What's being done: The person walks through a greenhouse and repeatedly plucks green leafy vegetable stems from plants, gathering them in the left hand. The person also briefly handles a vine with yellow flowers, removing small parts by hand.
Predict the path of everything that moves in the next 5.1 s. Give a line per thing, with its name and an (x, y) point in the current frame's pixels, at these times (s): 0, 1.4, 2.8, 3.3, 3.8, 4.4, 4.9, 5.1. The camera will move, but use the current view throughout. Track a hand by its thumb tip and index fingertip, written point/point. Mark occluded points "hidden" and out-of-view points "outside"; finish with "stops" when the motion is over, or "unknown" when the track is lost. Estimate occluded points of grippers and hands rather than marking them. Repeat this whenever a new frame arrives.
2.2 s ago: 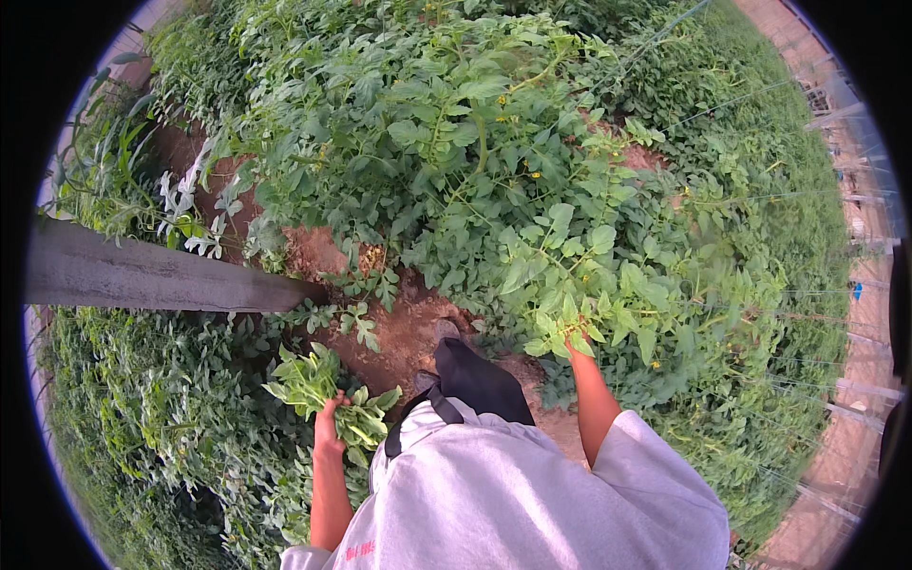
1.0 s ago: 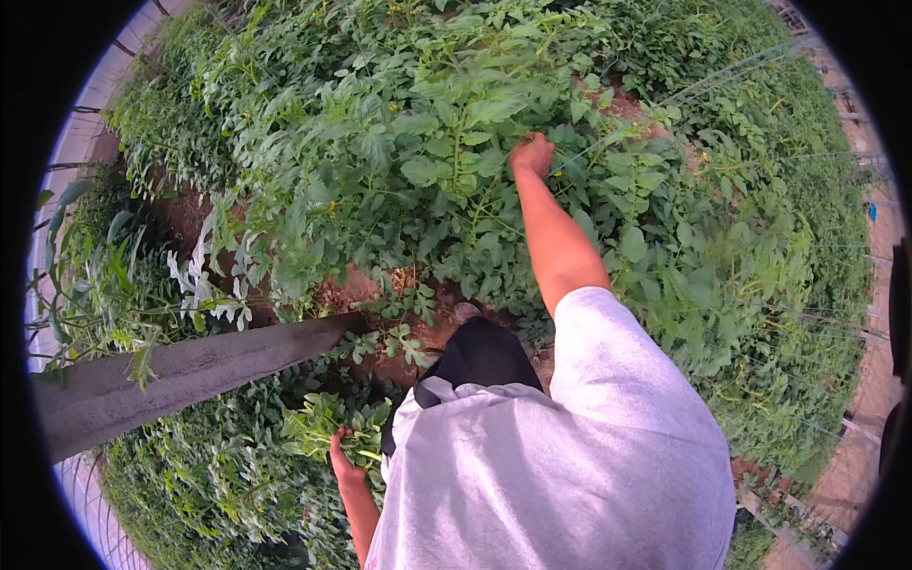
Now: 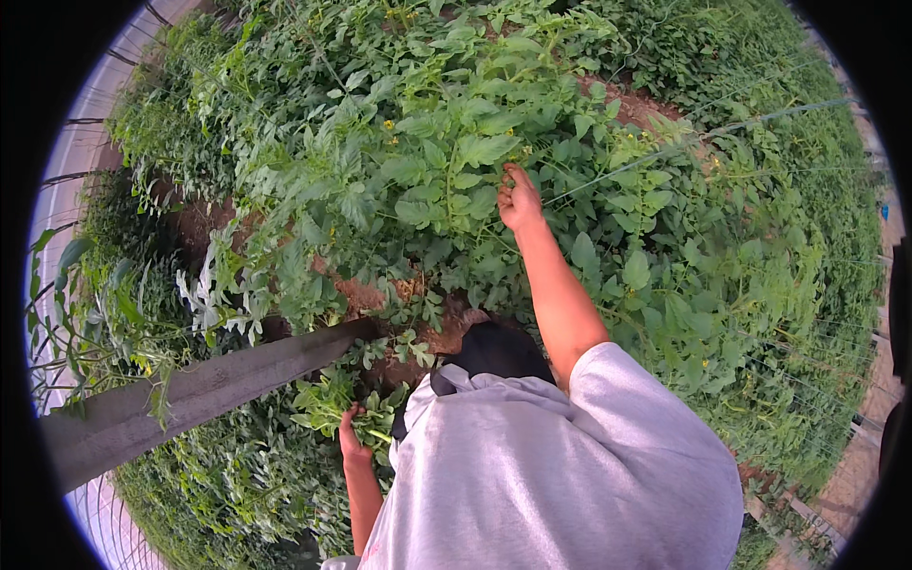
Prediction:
bunch of green leafy stems: (339, 408) (360, 412) (349, 414) (348, 409) (348, 424) (354, 449) stops
left hand: (353, 408)/(355, 404) (371, 413)/(378, 407) (364, 417)/(368, 413) (361, 414)/(365, 409) (359, 430)/(364, 426) (370, 450)/(374, 445) stops
right hand: (512, 169)/(508, 164) (491, 96)/(482, 102) (480, 126)/(478, 122) (499, 187)/(489, 188) (358, 199)/(351, 200) (377, 147)/(369, 151) (366, 169)/(353, 173) (349, 164)/(335, 165)

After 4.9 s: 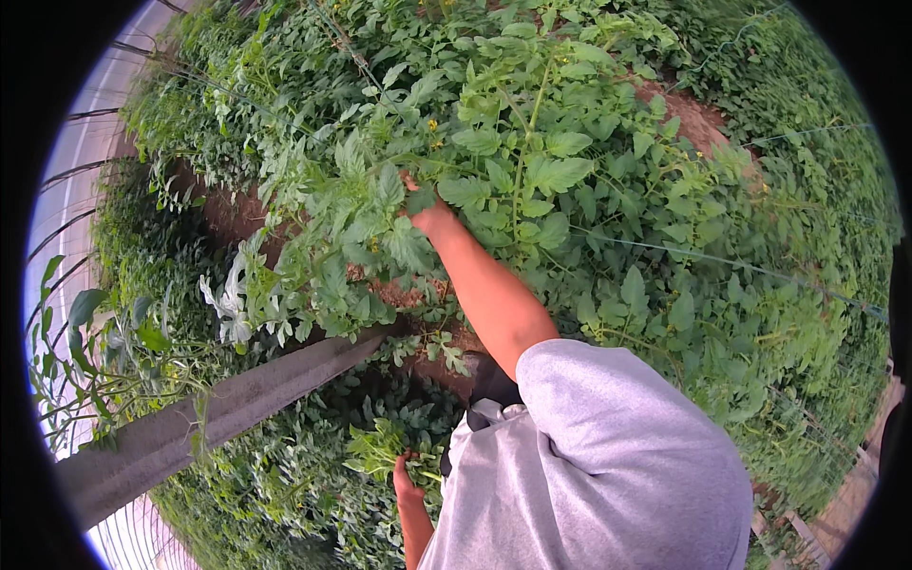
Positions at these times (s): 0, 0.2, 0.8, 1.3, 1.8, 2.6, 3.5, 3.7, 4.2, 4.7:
bunch of green leafy stems: (388, 450) (386, 451) (389, 464) (385, 461) (386, 457) (385, 450) (372, 399) (377, 394) (395, 407) (382, 430)
left hand: (405, 454)/(410, 449) (406, 456)/(412, 453) (412, 471)/(416, 469) (407, 465)/(413, 464) (408, 465)/(416, 462) (409, 458)/(414, 456) (410, 400)/(406, 396) (418, 396)/(405, 391) (425, 410)/(423, 404) (398, 432)/(401, 428)
right hand: (407, 175)/(393, 178) (390, 172)/(373, 171) (398, 160)/(387, 155) (398, 156)/(384, 153) (395, 152)/(380, 151) (415, 181)/(418, 177) (401, 367)/(397, 371) (390, 394)/(391, 391) (422, 422)/(419, 414) (401, 311)/(400, 309)

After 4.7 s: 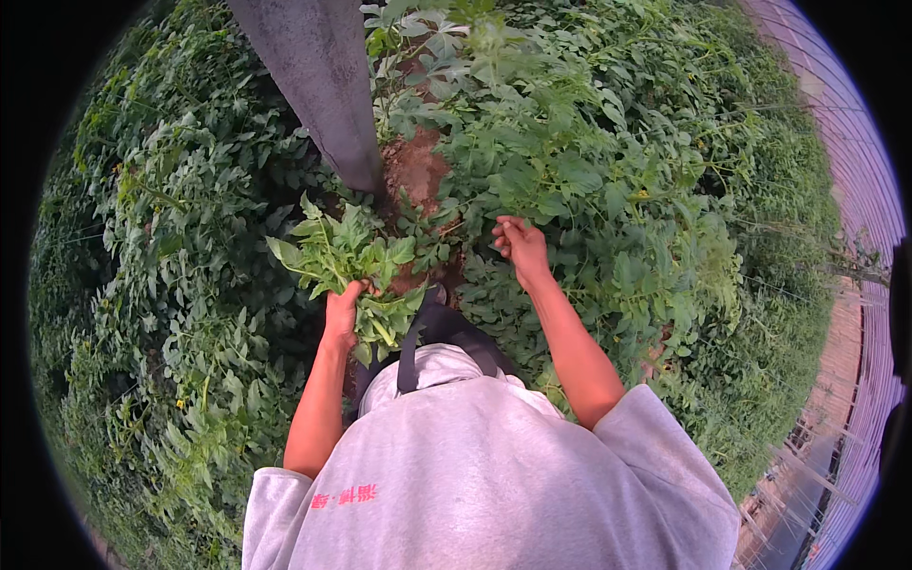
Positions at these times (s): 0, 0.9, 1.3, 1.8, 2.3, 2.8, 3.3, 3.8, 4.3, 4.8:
bunch of green leafy stems: (349, 264) (306, 315) (305, 311) (307, 309) (306, 301) (310, 300) (308, 299) (320, 289) (331, 283) (374, 250)
small green leafy shoot: hidden hidden hidden hidden hidden hidden hidden hidden (620, 137) (400, 266)
left hand: (363, 283)/(368, 283) (321, 331)/(325, 328) (320, 327)/(323, 325) (321, 326)/(325, 325) (322, 321)/(323, 317) (326, 320)/(326, 315) (326, 319)/(328, 317) (332, 307)/(336, 308) (346, 302)/(350, 302) (398, 289)/(395, 280)
right hand: (506, 224)/(499, 220) (591, 146)/(580, 140) (593, 161)/(582, 152) (593, 163)/(581, 151) (545, 142)/(559, 131) (563, 144)/(572, 131) (579, 148)/(574, 146) (581, 182)/(576, 173) (599, 151)/(588, 144) (412, 296)/(415, 285)

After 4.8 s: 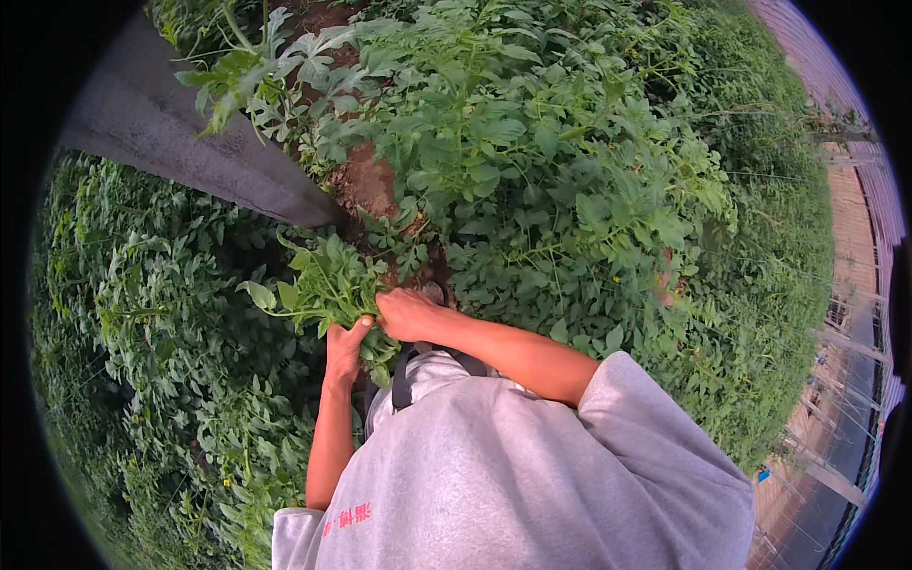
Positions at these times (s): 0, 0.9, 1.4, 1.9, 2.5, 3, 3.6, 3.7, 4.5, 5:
bunch of green leafy stems: (333, 288) (303, 309) (264, 316) (238, 329) (214, 322) (144, 203) (112, 115) (127, 96) outside outside
left hand: (367, 316)/(366, 307) (329, 316)/(330, 308) (285, 327)/(284, 315) (261, 353)/(258, 337) (237, 349)/(236, 333) (159, 215)/(163, 202) (129, 120)/(131, 116) (139, 105)/(142, 103) (244, 7)/(253, 4) outside
right hand: (385, 316)/(385, 305) (368, 302)/(356, 299) (182, 201)/(181, 142) unknown

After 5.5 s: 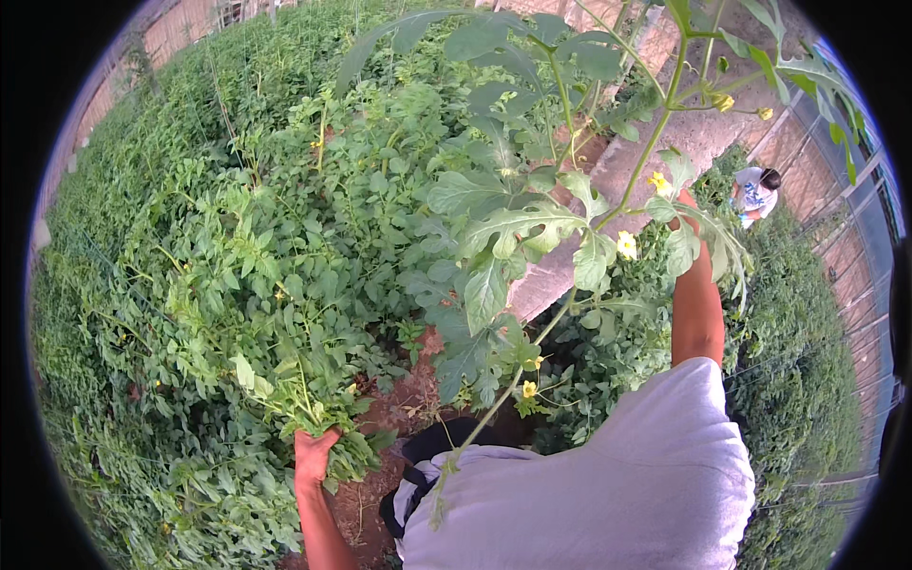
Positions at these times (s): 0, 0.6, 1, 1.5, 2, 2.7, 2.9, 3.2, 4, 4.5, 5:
bunch of green leafy stems: (306, 405) (323, 420) (371, 384) (387, 345) (382, 352) (428, 373) (454, 364) (461, 341) (527, 358) (544, 374) (538, 374)
yellow flower: (626, 245) (626, 245) (626, 245) (626, 245) (639, 221) (666, 299) (649, 334) (624, 329) (620, 352) (627, 370) (612, 361)
left hand: (338, 429)/(335, 416) (344, 455)/(343, 440) (378, 418)/(376, 398) (388, 368)/(387, 354) (391, 382)/(392, 370) (434, 391)/(438, 389) (455, 367)/(460, 368) (460, 337)/(460, 336) (519, 357)/(539, 355) (547, 359)/(562, 367) (546, 360)/(552, 365)
right hand: (668, 200)/(660, 200) (685, 333)/(676, 328) (663, 341)/(655, 332) (605, 239)/(603, 228) (605, 231)/(605, 223) (650, 304)/(636, 289) (635, 338)/(623, 326) (614, 339)/(605, 328) (598, 368)/(604, 360) (623, 380)/(622, 372) (610, 372)/(608, 364)

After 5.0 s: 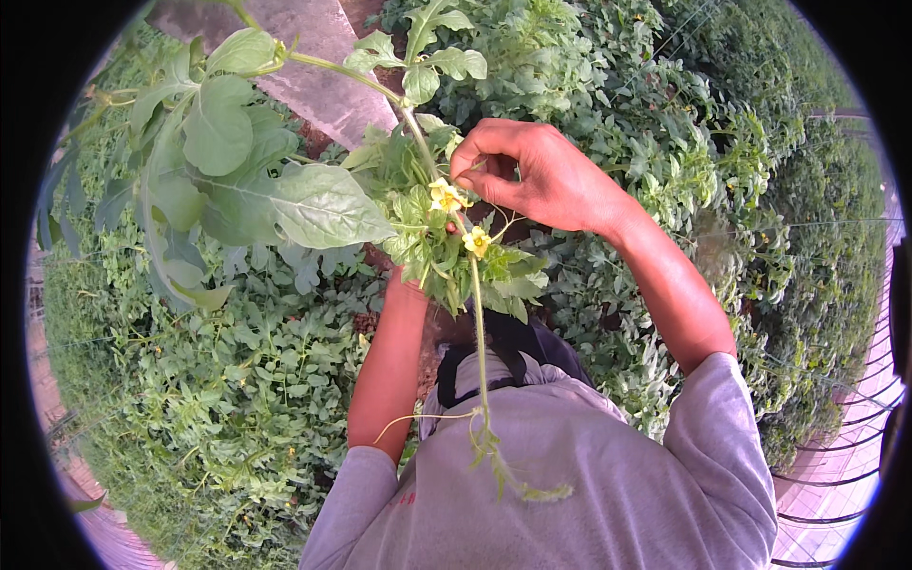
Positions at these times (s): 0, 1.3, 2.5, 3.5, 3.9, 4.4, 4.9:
yellow flower: (447, 195) (456, 190) (476, 201) (474, 184) (475, 179) (485, 134) hidden
left hand: (425, 202)/(440, 195) (424, 204)/(441, 188) (426, 202)/(437, 193) (429, 207)/(443, 199) (424, 210)/(440, 200) (428, 221)/(443, 204) (426, 217)/(443, 206)
right hand: (479, 182)/(467, 174) (478, 183)/(470, 170) (477, 191)/(481, 184) (478, 181)/(480, 171) (482, 179)/(475, 170) (498, 142)/(498, 131) outside

